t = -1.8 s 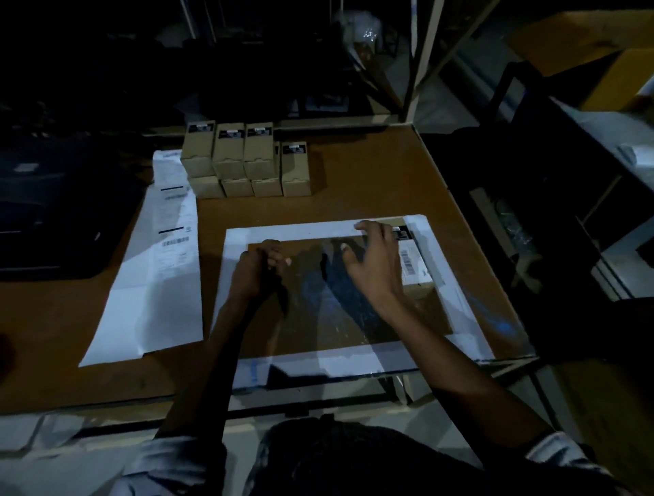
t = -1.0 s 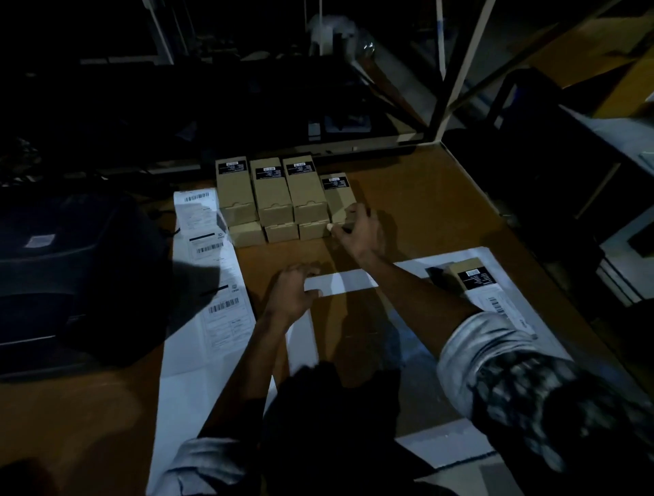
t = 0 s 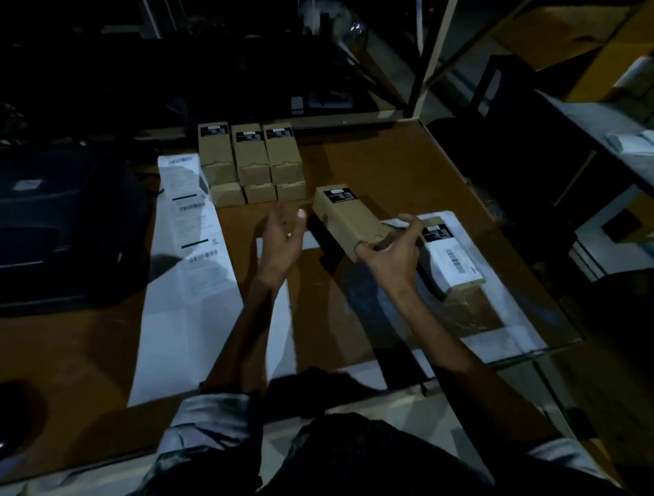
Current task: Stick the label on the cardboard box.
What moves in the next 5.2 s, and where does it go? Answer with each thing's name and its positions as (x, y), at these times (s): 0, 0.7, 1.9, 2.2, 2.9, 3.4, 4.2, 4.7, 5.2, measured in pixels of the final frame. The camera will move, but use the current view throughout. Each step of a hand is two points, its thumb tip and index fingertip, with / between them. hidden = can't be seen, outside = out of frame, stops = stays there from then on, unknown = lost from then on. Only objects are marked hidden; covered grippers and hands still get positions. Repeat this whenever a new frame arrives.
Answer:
small brown cardboard box: (350, 220) (344, 281) (357, 287) stops
white barcode shipping label: (206, 268) (206, 268) (206, 268) (205, 266) (194, 261) (192, 262) (198, 261) stops
long white label backing strip: (204, 278) (204, 278) (204, 278) (203, 269) (193, 267) (192, 272) (198, 274) stops
left hand: (303, 212)/(283, 201) (317, 288)/(324, 287) (195, 294)/(196, 294) (200, 296)/(198, 288) (201, 292)/(199, 277) (208, 291)/(208, 285) (207, 292)/(204, 285) (211, 292)/(211, 285) (210, 294)/(212, 288)
right hand: (358, 245)/(396, 217) (385, 292)/(401, 245) (225, 296)/(238, 276) (218, 289)/(233, 285) (200, 297)/(211, 290) (208, 306)/(209, 292) (217, 303)/(213, 287) stops

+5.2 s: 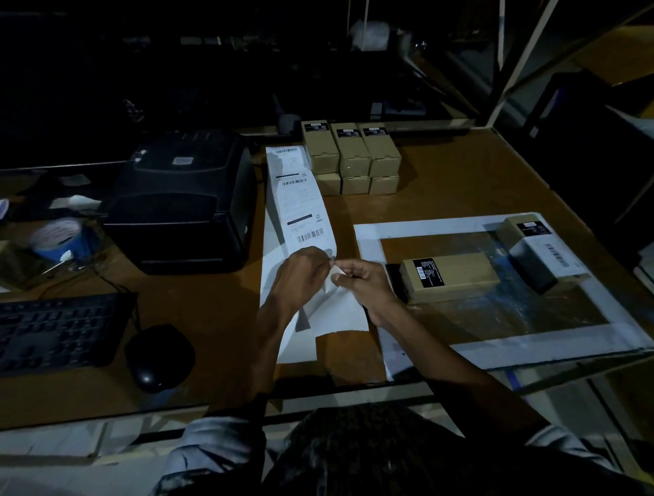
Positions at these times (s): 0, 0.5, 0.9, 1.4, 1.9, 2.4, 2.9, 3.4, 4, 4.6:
white barcode shipping label: (312, 238) (313, 238) (313, 243) (306, 235) (275, 195) (274, 158) (352, 196) (425, 230) (517, 254) (464, 274)
long white label backing strip: (312, 248) (321, 253) (322, 257) (320, 258) (315, 254) (316, 259) (308, 259) stops
left hand: (328, 266)/(327, 262) (306, 247)/(305, 249) (295, 245)/(297, 250) (302, 236)/(298, 234) (258, 187)/(260, 184) (247, 148)/(246, 155) (352, 240)/(353, 235) (431, 209)/(405, 183) (510, 214)/(509, 215) (456, 234)/(453, 238)
right hand: (332, 277)/(330, 262) (345, 278)/(348, 259) (351, 291)/(331, 254) (350, 299)/(322, 279) (336, 287)/(322, 272) (330, 274)/(326, 257) (355, 215)/(348, 224) (433, 255)/(430, 250) (520, 277)/(523, 281) (473, 291)/(471, 299)

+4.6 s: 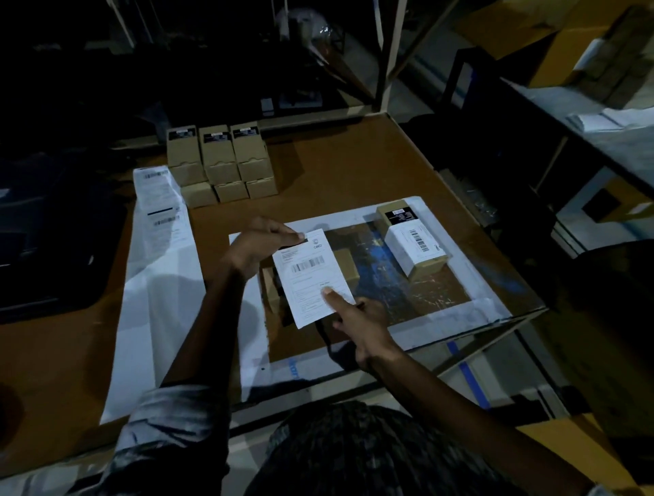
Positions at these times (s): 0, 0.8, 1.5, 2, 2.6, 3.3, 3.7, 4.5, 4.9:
white barcode shipping label: (313, 277) (329, 274) (330, 275) (330, 278) (331, 280) (328, 279) (330, 279) (319, 274) (317, 267)
left hand: (305, 236)/(303, 241) (322, 238)/(318, 242) (323, 240)/(319, 241) (323, 242)/(318, 242) (325, 247)/(320, 247) (316, 262)/(283, 217) (307, 259)/(280, 233) (282, 255)/(279, 239) (281, 255)/(279, 240)
right hand: (325, 294)/(326, 302) (335, 292)/(339, 300) (337, 292)/(340, 298) (336, 294)/(340, 299) (336, 295)/(341, 300) (333, 295)/(339, 299) (376, 280)/(372, 301) (310, 276)/(324, 247) (305, 270)/(319, 246)

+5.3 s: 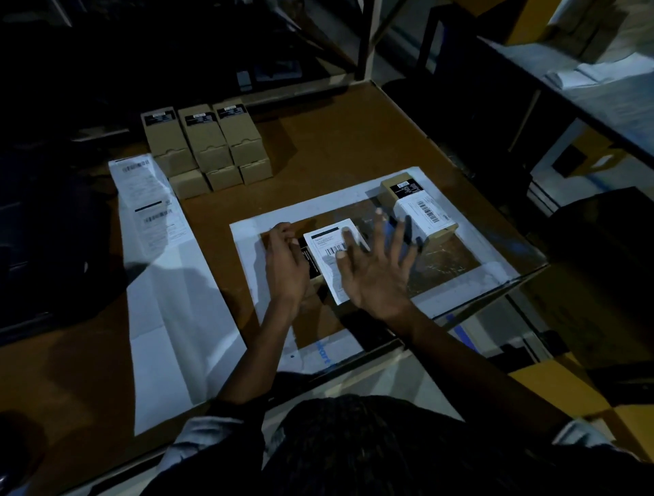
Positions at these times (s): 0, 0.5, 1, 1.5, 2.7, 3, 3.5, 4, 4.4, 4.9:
white barcode shipping label: (338, 259) (336, 253) (339, 257) (342, 260) (344, 264) (344, 265) (347, 266) stops
left hand: (292, 241)/(288, 224) (294, 242)/(288, 224) (293, 243)/(288, 225) (294, 243)/(291, 224) (325, 235)/(320, 239) (319, 236)/(315, 247) (310, 239)/(308, 252) (306, 233)/(304, 253) (304, 236)/(304, 256) (306, 235)/(304, 249)
right hand: (338, 248)/(346, 222) (318, 264)/(328, 232) (323, 289)/(329, 251) (357, 274)/(364, 243) (339, 235)/(331, 234) (346, 225)/(344, 230) (341, 228)/(340, 231) (356, 232)/(349, 229) (338, 241)/(335, 243) (338, 239)/(330, 242)

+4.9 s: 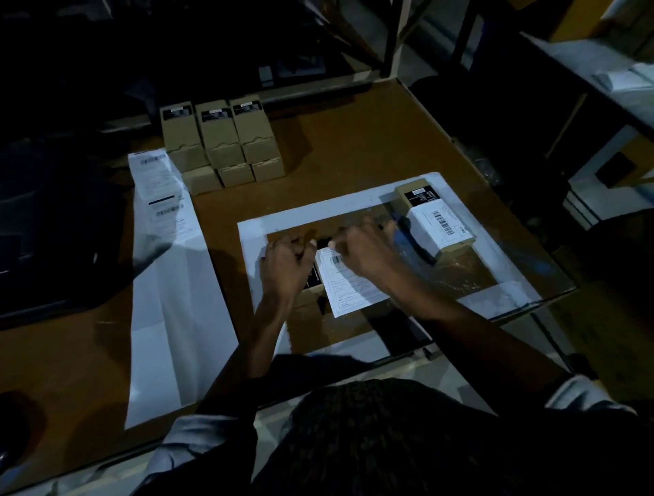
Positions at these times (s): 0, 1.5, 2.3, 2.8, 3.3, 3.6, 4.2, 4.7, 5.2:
small brown cardboard box: (334, 270) (326, 257) (322, 251) (321, 250) (321, 253) (323, 255) (331, 248) (327, 248) (323, 246)
white barcode shipping label: (349, 279) (342, 239) (337, 216) (330, 216) (333, 229) (336, 237) (340, 240) (337, 240) (330, 238)
left hand: (311, 239)/(309, 254) (300, 264)/(258, 225) (330, 261)/(325, 196) (330, 260)/(330, 213) (328, 261)/(329, 236) (330, 257)/(329, 233) (324, 260)/(323, 238) (334, 264)/(318, 255) (321, 266)/(304, 216)
right hand: (343, 246)/(335, 249) (367, 253)/(371, 225) (364, 264)/(348, 220) (363, 256)/(333, 204) (362, 255)/(342, 231) (361, 256)/(342, 227) (363, 254)/(355, 233) (357, 258)/(358, 238) (316, 257)/(326, 222)

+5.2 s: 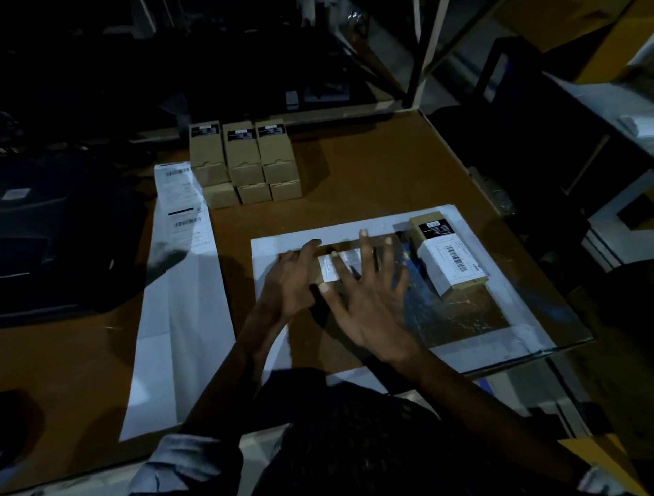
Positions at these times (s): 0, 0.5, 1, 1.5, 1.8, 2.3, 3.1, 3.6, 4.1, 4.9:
small brown cardboard box: (333, 271) (331, 266) (332, 271) (334, 269) (337, 268) (342, 272) (342, 273) (340, 274) (339, 275) (352, 289)
white barcode shipping label: (341, 265) (343, 259) (341, 264) (344, 263) (348, 262) (353, 263) (352, 267) (351, 267) (350, 266) (364, 291)
left hand: (330, 291)/(317, 239) (336, 287)/(311, 245) (338, 292)/(308, 246) (339, 289)/(309, 245) (339, 292)/(311, 247) (351, 270)/(340, 257) (350, 279)/(336, 256) (339, 288)/(336, 256) (336, 288)/(337, 252) (353, 299)/(362, 269)
right hand: (326, 284)/(338, 249) (331, 273)/(335, 247) (359, 254)/(358, 235) (364, 268)/(370, 240) (359, 280)/(360, 249) (363, 268)/(370, 251) (370, 276)/(373, 253) (373, 277)/(372, 263) (379, 280)/(373, 261) (403, 264)/(428, 242)

